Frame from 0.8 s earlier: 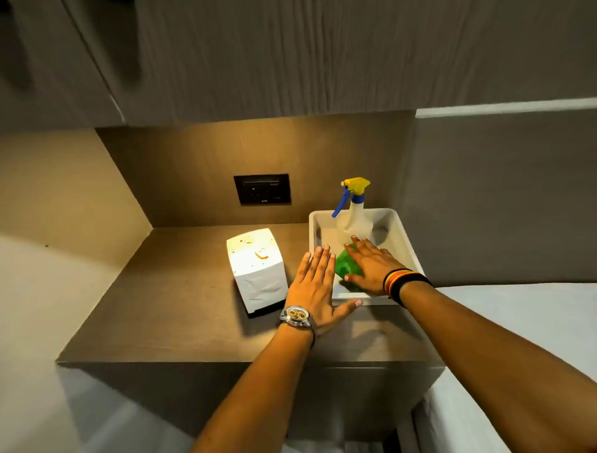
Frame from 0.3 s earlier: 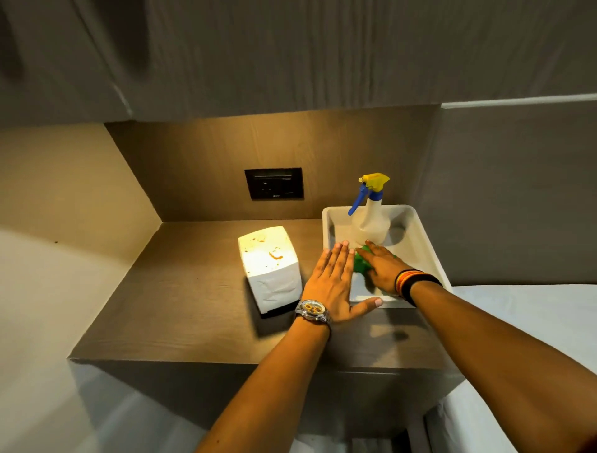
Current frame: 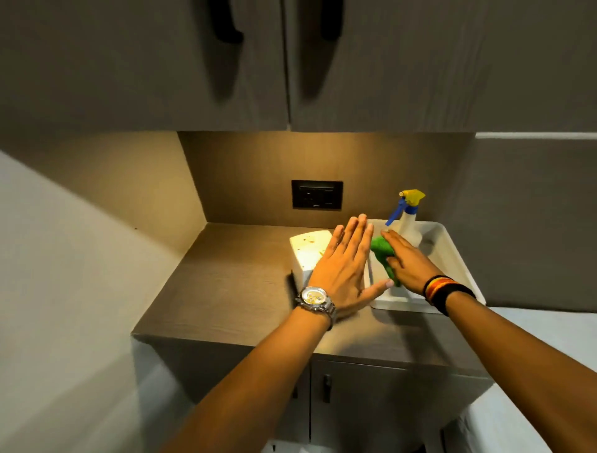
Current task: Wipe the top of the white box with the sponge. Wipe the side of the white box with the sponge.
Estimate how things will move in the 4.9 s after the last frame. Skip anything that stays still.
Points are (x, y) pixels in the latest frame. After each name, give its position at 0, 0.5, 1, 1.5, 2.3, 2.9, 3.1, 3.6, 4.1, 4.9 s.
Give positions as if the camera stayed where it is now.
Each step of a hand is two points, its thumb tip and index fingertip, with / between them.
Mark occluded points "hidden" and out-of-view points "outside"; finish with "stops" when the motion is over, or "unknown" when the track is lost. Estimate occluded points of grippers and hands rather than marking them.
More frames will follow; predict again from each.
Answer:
green sponge: (385, 256) (301, 246) (299, 246) (297, 246) (299, 243) (304, 243) (293, 239) (297, 237) (302, 243) (344, 265)
left hand: (390, 276)/(367, 223) (317, 293)/(273, 254) (332, 285)/(285, 241) (334, 278)/(285, 237) (335, 279)/(286, 240) (334, 278)/(286, 241) (333, 278)/(288, 239) (334, 277)/(288, 241) (332, 277)/(287, 239) (301, 287)/(284, 226)
right hand: (388, 256)/(383, 230) (300, 253)/(305, 223) (298, 252)/(303, 228) (297, 254)/(302, 229) (301, 243)/(305, 226) (308, 242)/(308, 227) (292, 246)/(292, 230) (299, 236)/(299, 225) (307, 243)/(304, 230) (361, 250)/(354, 245)

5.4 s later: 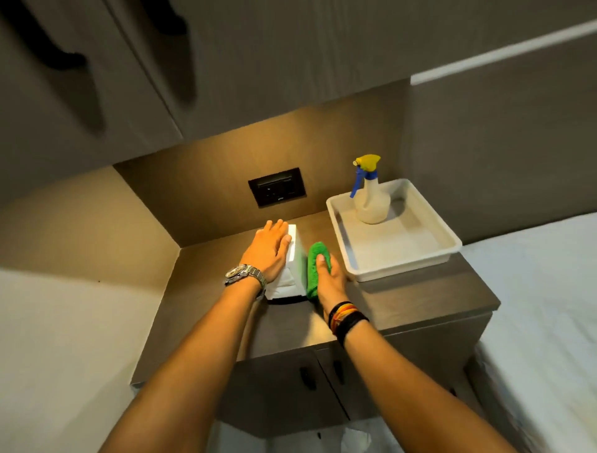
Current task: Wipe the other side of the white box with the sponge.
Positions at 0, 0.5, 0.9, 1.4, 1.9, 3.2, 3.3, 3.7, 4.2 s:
green sponge: (317, 268) (307, 253) (305, 262) (302, 265) (301, 257) (305, 266) (307, 266) (302, 252) (367, 240)
right hand: (318, 255)/(319, 250) (307, 244)/(306, 238) (305, 253)/(309, 241) (304, 260)/(310, 244) (303, 251)/(306, 236) (301, 273)/(312, 245) (304, 269)/(313, 246) (301, 252)/(306, 231) (366, 240)/(365, 220)

